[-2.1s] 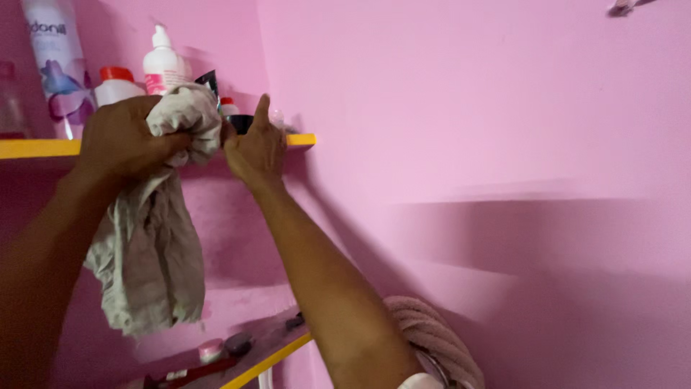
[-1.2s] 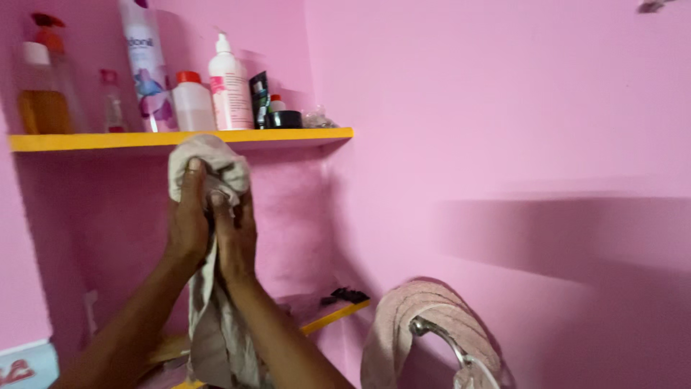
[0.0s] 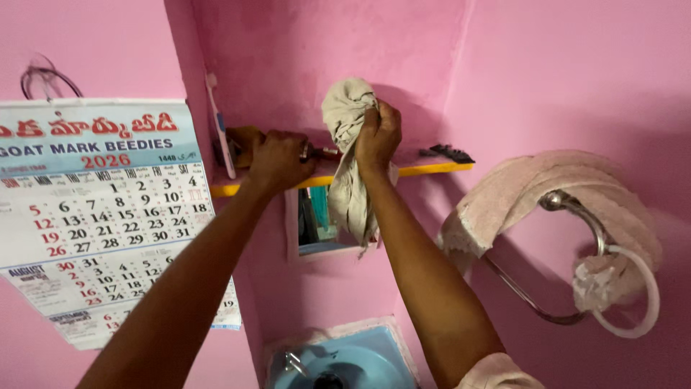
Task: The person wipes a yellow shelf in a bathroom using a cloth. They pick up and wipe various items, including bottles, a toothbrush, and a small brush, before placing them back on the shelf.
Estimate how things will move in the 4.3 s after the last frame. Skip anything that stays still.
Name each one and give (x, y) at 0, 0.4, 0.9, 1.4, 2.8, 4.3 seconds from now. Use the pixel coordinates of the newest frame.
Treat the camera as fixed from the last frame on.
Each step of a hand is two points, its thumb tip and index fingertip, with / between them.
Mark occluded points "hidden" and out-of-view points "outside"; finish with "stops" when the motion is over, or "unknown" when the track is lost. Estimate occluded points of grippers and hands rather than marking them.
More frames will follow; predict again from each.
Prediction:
off-white cloth: (349, 146) (357, 137) (384, 141) (366, 154) (322, 166) (345, 163)
paintbrush with red handle: (310, 152) (294, 140) (294, 123) (322, 137) hidden hidden
small pink stapler: hidden hidden hidden hidden (282, 114) (298, 127)
left hand: (311, 162)/(304, 150) (298, 151)/(295, 120) (310, 133)/(298, 97) (322, 144)/(317, 116) (278, 98)/(278, 93) (306, 129)/(291, 111)
right hand: (373, 108)/(375, 101) (384, 105)/(386, 100) (425, 114)/(412, 109) (399, 121)/(391, 129) (315, 136)/(325, 131) (341, 147)/(355, 128)

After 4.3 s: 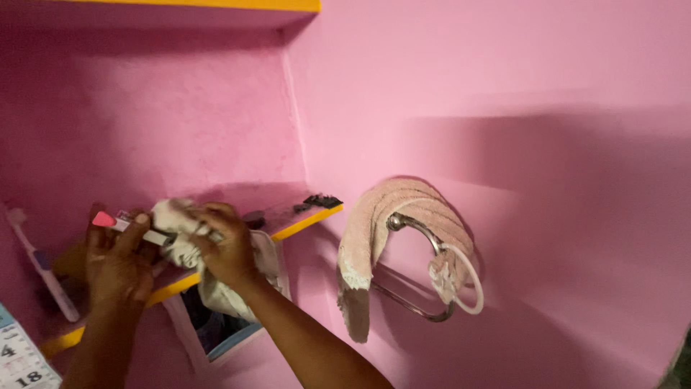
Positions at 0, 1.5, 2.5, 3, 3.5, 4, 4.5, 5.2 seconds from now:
off-white cloth: (197, 246) (207, 272) (209, 337) (182, 323) (166, 324) (186, 333) (134, 346) (168, 319)
small pink stapler: (132, 228) (132, 256) (165, 284) (151, 267) (146, 315) (161, 319) (140, 280) (161, 294)
left hand: (142, 227)/(117, 215) (102, 230)/(116, 227) (136, 241)/(169, 227) (121, 256)/(147, 247) (119, 264)/(143, 254) (139, 269)/(162, 253) (117, 261)/(128, 259) (136, 273)/(156, 259)
right hand: (186, 232)/(194, 210) (207, 216)/(205, 184) (164, 263)/(152, 242) (165, 295)/(160, 273) (150, 318)/(151, 290) (170, 300)/(152, 280) (155, 337)/(139, 315) (169, 301)/(159, 279)

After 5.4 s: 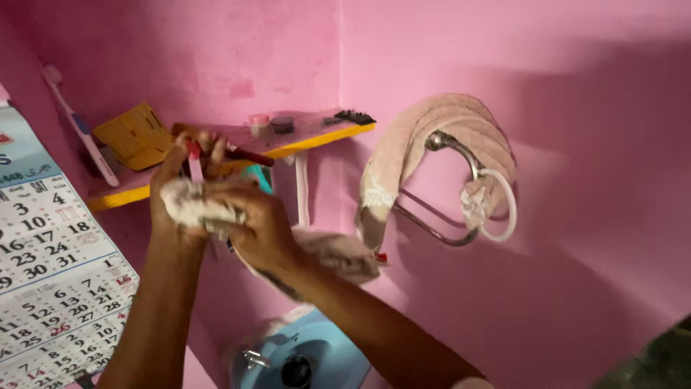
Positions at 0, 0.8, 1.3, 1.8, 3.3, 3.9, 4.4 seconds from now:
off-white cloth: (216, 214) (273, 212) (265, 217) (237, 228) (270, 173) (247, 249) (225, 230)
small pink stapler: (195, 165) (216, 178) (197, 172) (220, 208) (219, 191) (222, 219) (188, 155)
left hand: (176, 151)/(190, 146) (182, 162)/(196, 159) (160, 132)/(186, 130) (190, 161)/(214, 144) (189, 150)/(210, 150) (194, 175)/(209, 164) (176, 136)/(187, 131)
right hand: (206, 213)/(204, 188) (258, 168)/(262, 146) (231, 159)/(232, 138) (222, 183)/(212, 157) (265, 134)/(268, 119) (204, 194)/(198, 170) (210, 190)/(198, 163)

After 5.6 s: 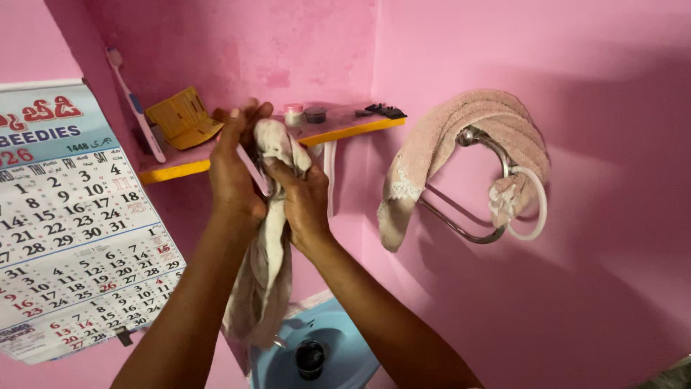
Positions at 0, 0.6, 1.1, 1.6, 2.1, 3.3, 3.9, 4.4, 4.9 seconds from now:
off-white cloth: (270, 221) (291, 182) (283, 223) (253, 198) (255, 185) (312, 165) (199, 103) (240, 53) outside
small pink stapler: (252, 170) (248, 164) (269, 205) hidden hidden (273, 190) (253, 147) (310, 71) outside
left hand: (232, 118)/(249, 116) (200, 123)/(256, 117) (234, 149)/(261, 144) (191, 126)/(247, 123) (201, 124)/(240, 122) (246, 128)/(286, 125) (199, 107)/(235, 106) (229, 35)/(250, 31) outside
right hand: (270, 160)/(276, 134) (305, 128)/(289, 130) (259, 165)/(255, 146) (248, 194)/(240, 170) (248, 177)/(243, 158) (328, 113)/(315, 109) (250, 171)/(263, 126) (316, 85)/(319, 58) outside

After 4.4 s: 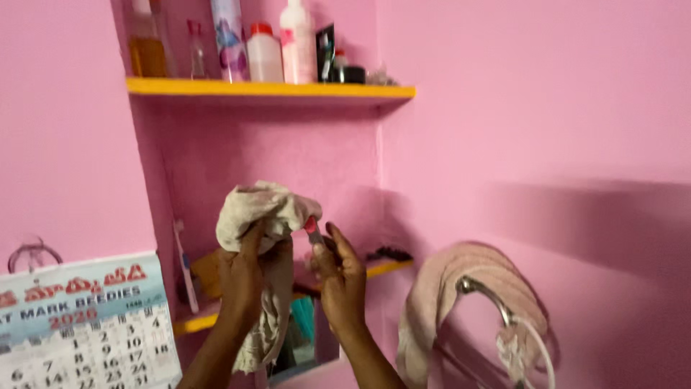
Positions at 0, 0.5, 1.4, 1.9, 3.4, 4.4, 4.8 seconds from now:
off-white cloth: (265, 232) (261, 163) (196, 171) (197, 165) (236, 285) (243, 270) (247, 267)
small pink stapler: (316, 237) (304, 68) (197, 60) (207, 54) hidden hidden hidden
small jar with pink lid: (308, 255) (308, 255) (308, 255) (308, 255) hidden hidden (288, 236)
left hand: (258, 223)/(273, 216) (263, 130)/(240, 131) (211, 117)/(174, 44) (217, 114)/(194, 44) (250, 267)/(231, 200) (242, 258)/(235, 246) (236, 243)/(234, 242)
right hand: (321, 247)/(323, 226) (309, 78)/(314, 60) (208, 55)/(203, 51) (222, 39)/(217, 34) (258, 217)/(254, 202) (299, 262)/(296, 238) (288, 237)/(287, 219)

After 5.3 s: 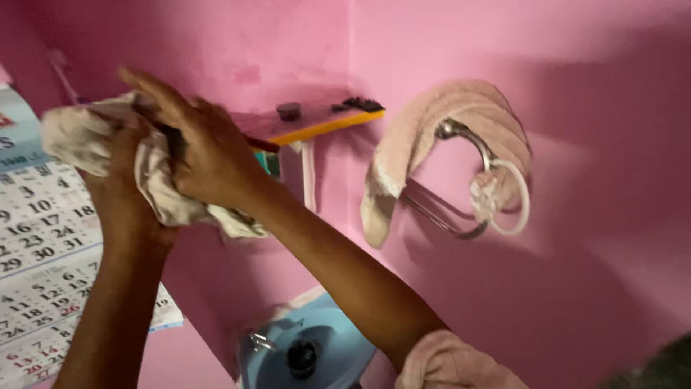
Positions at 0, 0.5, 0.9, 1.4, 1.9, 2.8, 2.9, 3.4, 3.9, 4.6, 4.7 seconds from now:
off-white cloth: (146, 168) (186, 195) (180, 196) (174, 201) (171, 238) (179, 224) (163, 222) (176, 225) (197, 235) (189, 235) (198, 242)
small jar with pink lid: (211, 112) (183, 169) (163, 151) (162, 156) (135, 184) (144, 177) (134, 182) (136, 175) (167, 185) (170, 196) (167, 201)
left hand: (132, 130)/(118, 107) (173, 139)/(173, 128) (175, 158)/(168, 146) (156, 167)/(151, 157) (154, 149)/(152, 143) (132, 165)/(133, 160) (118, 165)/(118, 160) (157, 142)/(162, 141) (182, 147)/(187, 148) (156, 166)/(164, 166) (164, 167)/(169, 167)
right hand: (160, 152)/(140, 88) (196, 190)/(179, 147) (181, 158)/(166, 129) (184, 165)/(156, 136) (156, 196)/(132, 159) (147, 179)/(158, 174) (145, 177)/(152, 170) (149, 176)/(139, 156) (179, 198)/(148, 166) (169, 201)/(149, 183) (181, 213)/(144, 191)

